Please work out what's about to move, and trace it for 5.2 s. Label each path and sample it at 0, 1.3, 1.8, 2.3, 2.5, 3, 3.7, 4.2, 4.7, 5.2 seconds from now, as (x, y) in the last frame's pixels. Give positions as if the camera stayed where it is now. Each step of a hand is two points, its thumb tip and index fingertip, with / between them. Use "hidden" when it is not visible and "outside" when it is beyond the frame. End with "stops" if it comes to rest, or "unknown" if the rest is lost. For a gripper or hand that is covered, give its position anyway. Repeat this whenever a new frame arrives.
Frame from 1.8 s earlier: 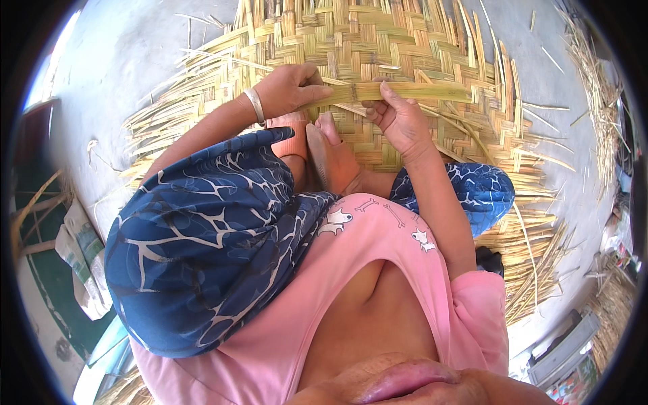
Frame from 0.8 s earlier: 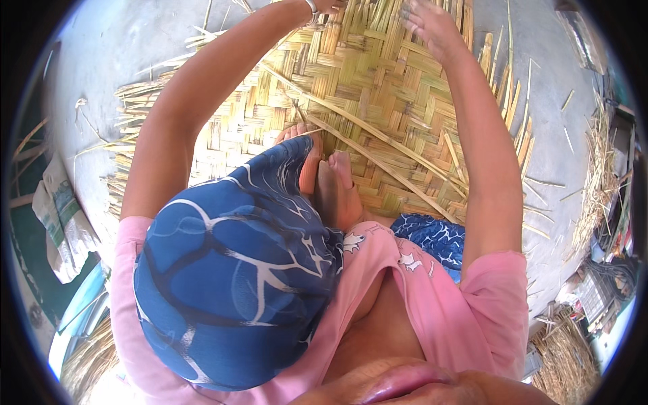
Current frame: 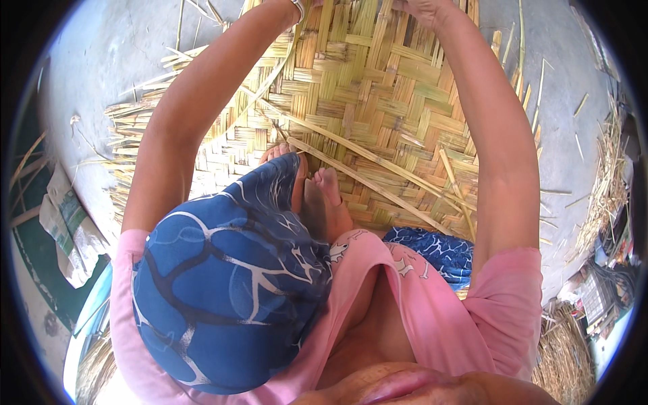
long flat green reed strip: (298, 32) outside (352, 23) (429, 43) (429, 39) (292, 20) (295, 19) (296, 19) (402, 27) (414, 33)
left hand: outside (309, 5)/outside (296, 14)/(285, 12) (399, 42)/(401, 29) (412, 40)/(399, 25) (405, 20)/(390, 17) (406, 18)/(393, 14) (408, 19)/(395, 17) (404, 30)/(393, 27) (412, 32)/(404, 23)
right hand: outside outside (416, 37)/(416, 29) (484, 60)/(472, 55) (487, 56)/(477, 53) (433, 14)/(437, 15) (442, 8)/(443, 6) (447, 11)/(446, 4) (465, 30)/(460, 20) (461, 53)/(461, 45)

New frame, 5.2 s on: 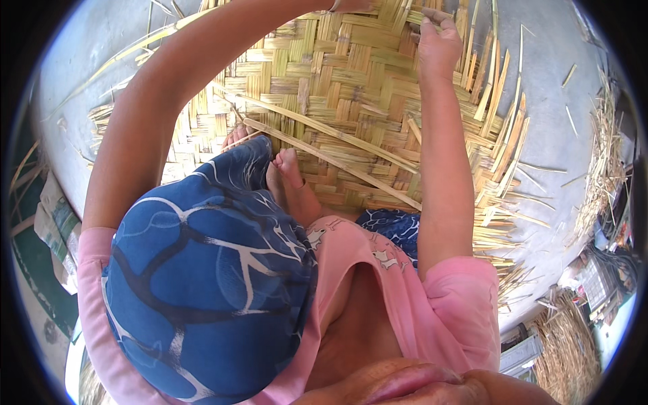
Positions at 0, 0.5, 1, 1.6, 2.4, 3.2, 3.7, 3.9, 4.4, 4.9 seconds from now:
long flat green reed strip: (373, 6) (356, 9) (353, 11) (358, 8) (360, 30) (353, 7) (309, 0) (305, 1) (318, 2) (328, 3)
left hand: (370, 6)/outside (342, 31)/(345, 2) (347, 35)/(347, 8) (348, 31)/(350, 5) (354, 50)/(357, 2) (333, 23)/outside outside outside outside outside
right hand: (424, 20)/(424, 12) (436, 16)/(438, 6) (414, 22)/(422, 13) (412, 8)/(423, 8) (422, 27)/(429, 25) (413, 17)/(426, 12) (418, 12)/(434, 27) (415, 12)/(431, 26) (446, 18)/(460, 31) (465, 33)/(479, 46)

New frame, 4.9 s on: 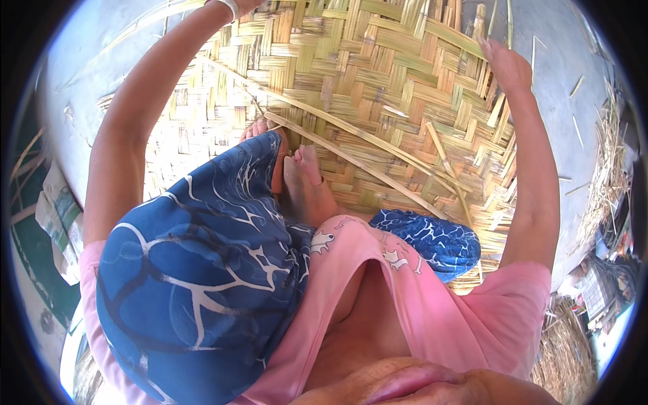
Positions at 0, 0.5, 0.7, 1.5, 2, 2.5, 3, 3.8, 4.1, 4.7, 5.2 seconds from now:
long flat green reed strip: (349, 4) (346, 1) (345, 7) (270, 1) outside (228, 3) (274, 8) (274, 8) (280, 7) (342, 9) (345, 9)
left hand: outside outside outside (175, 27)/(173, 22) (161, 31)/(163, 34) (147, 56)/(148, 57) (149, 62)/(148, 62) (149, 48)/(151, 47) (146, 48)/(156, 46) (147, 51)/(161, 48) (155, 66)/(163, 58)
right hand: (480, 41)/(492, 54) (429, 14)/(442, 22) (430, 23)/(443, 30) (432, 23)/(444, 28) (435, 19)/(448, 17) (158, 61)/(168, 43) (168, 60)/(179, 56) (167, 59)/(169, 57) stops

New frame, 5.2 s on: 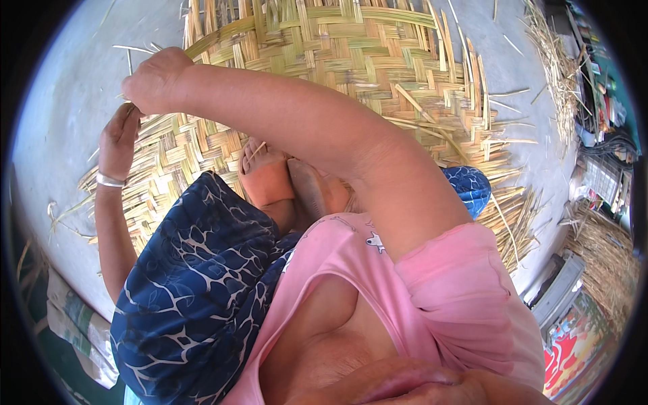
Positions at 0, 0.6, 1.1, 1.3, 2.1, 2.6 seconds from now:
long flat green reed strip: (299, 13) (233, 26) (233, 26) (233, 26) (233, 26) hidden
narrow yellow-green reed strip: hidden hidden hidden hidden (552, 27) (478, 41)
left hand: (134, 116)/(139, 109) (83, 107)/(91, 102) (218, 75)/(219, 55) (193, 112)/(190, 102) (159, 83)/(154, 83) (280, 46)/(276, 37)
right hand: (144, 102)/(145, 102) (254, 16)/outside (363, 14)/outside (365, 12)/(374, 12) (563, 83)/(563, 78) (450, 79)/(459, 75)

